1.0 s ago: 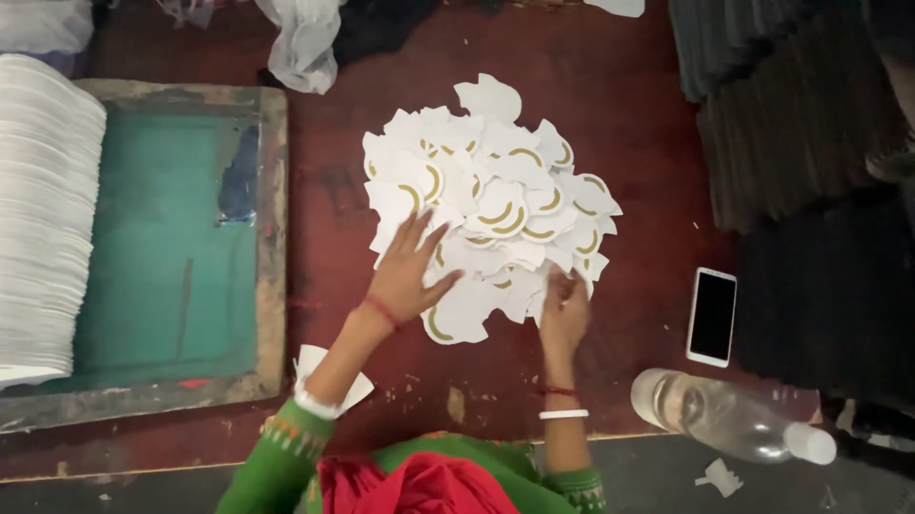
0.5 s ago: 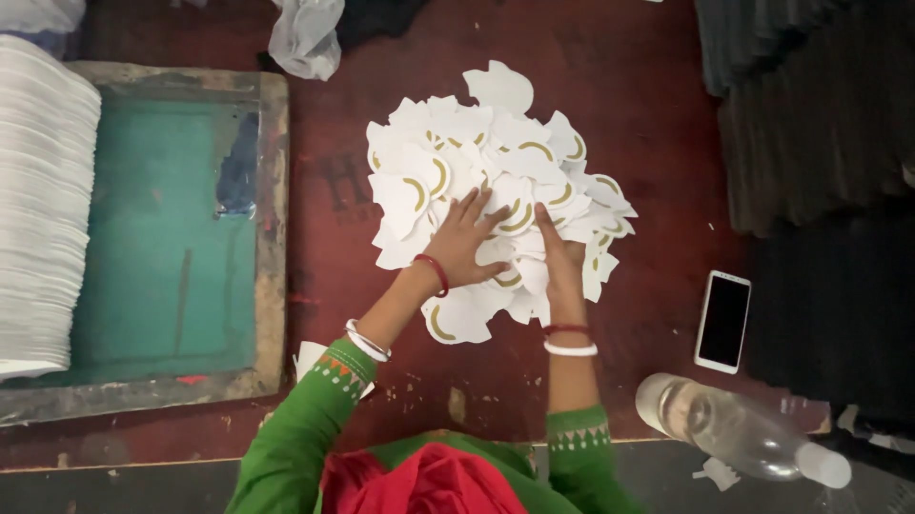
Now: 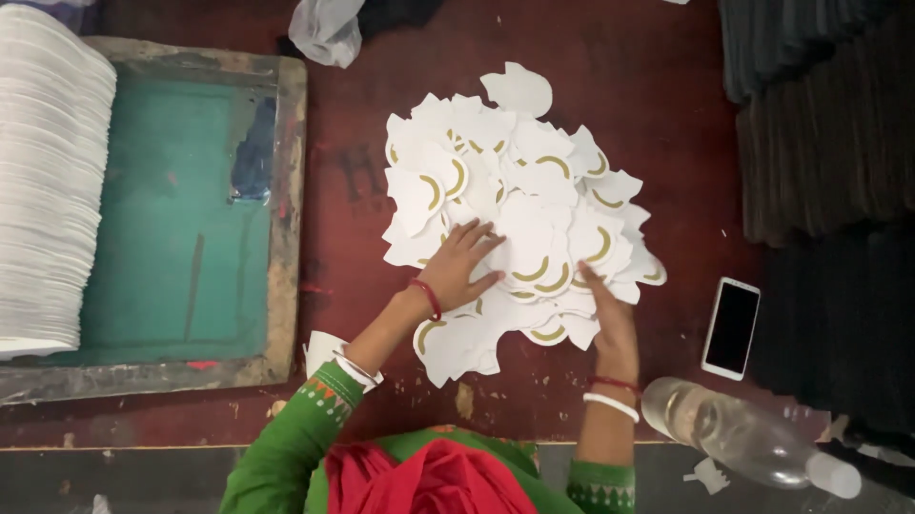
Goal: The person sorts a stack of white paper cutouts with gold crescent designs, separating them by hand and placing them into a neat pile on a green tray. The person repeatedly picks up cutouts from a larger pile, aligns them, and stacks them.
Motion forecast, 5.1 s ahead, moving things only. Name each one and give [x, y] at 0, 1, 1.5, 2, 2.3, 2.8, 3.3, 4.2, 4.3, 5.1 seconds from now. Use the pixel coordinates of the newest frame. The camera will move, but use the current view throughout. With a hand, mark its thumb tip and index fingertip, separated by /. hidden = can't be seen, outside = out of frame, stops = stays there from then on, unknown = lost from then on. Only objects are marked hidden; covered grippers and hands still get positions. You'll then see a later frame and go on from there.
bunch of white cutouts with gold crescents: [589, 250] [745, 279] [494, 270] [348, 299] [273, 331] [167, 397] [199, 374] [117, 413] [119, 411] [133, 391]
white cutout with gold crescent: hidden hidden hidden hidden hidden hidden [217, 376] [158, 417] [110, 456] [138, 426]
left hand: [503, 275]/[502, 235] [526, 317]/[509, 255] [443, 328]/[465, 297] [318, 340]/[315, 305] [245, 371]/[249, 336] [161, 418]/[159, 387] [192, 409]/[194, 388] [127, 432]/[150, 391] [130, 429]/[155, 390] [125, 421]/[151, 384]
right hand: [580, 267]/[594, 254] [740, 291]/[778, 280] [513, 294]/[529, 255] [371, 333]/[381, 292] [376, 279]/[350, 251] [276, 244]/[300, 206] [161, 332]/[174, 279] [142, 432]/[129, 393] [148, 430]/[134, 410] [165, 405]/[170, 376]

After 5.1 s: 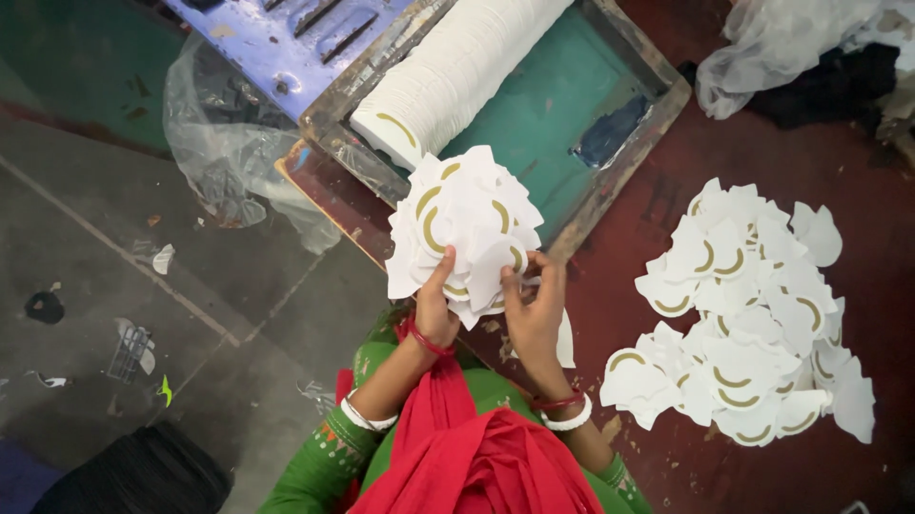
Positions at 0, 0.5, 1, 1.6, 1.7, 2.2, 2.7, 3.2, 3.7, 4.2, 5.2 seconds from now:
bunch of white cutouts with gold crescents: [462, 233] [424, 262] [405, 263] [396, 267] [394, 265] [404, 264] [415, 262] [415, 258] stops
white cutout with gold crescent: [496, 271] [535, 232] [494, 214] hidden hidden hidden hidden hidden hidden hidden hidden
white cutout with gold crescent: hidden [443, 261] [416, 279] [484, 215] [480, 214] [518, 189] [506, 191] [506, 191] [506, 191] hidden hidden
white cutout with gold crescent: hidden hidden hidden hidden hidden hidden [419, 251] [425, 257] [468, 229] [496, 198] hidden
white cutout with gold crescent: hidden hidden hidden hidden hidden hidden hidden hidden [422, 254] [424, 259] [470, 198]
left hand: [449, 250]/[465, 236] [402, 274]/[423, 259] [390, 275]/[414, 264] [370, 281]/[390, 264] [372, 279]/[391, 263] [385, 281]/[399, 262] [405, 265]/[414, 249] [403, 277]/[413, 260] [404, 278]/[415, 261] [412, 288]/[421, 270] [414, 286]/[420, 266]
right hand: [508, 270]/[525, 253] [545, 204]/[531, 195] [447, 281]/[445, 266] [497, 194]/[470, 174] [491, 206]/[477, 174] [527, 185]/[531, 170] [432, 242]/[418, 215] [434, 256]/[427, 237] [496, 220]/[491, 205] [427, 260]/[433, 230] [482, 208]/[488, 174]

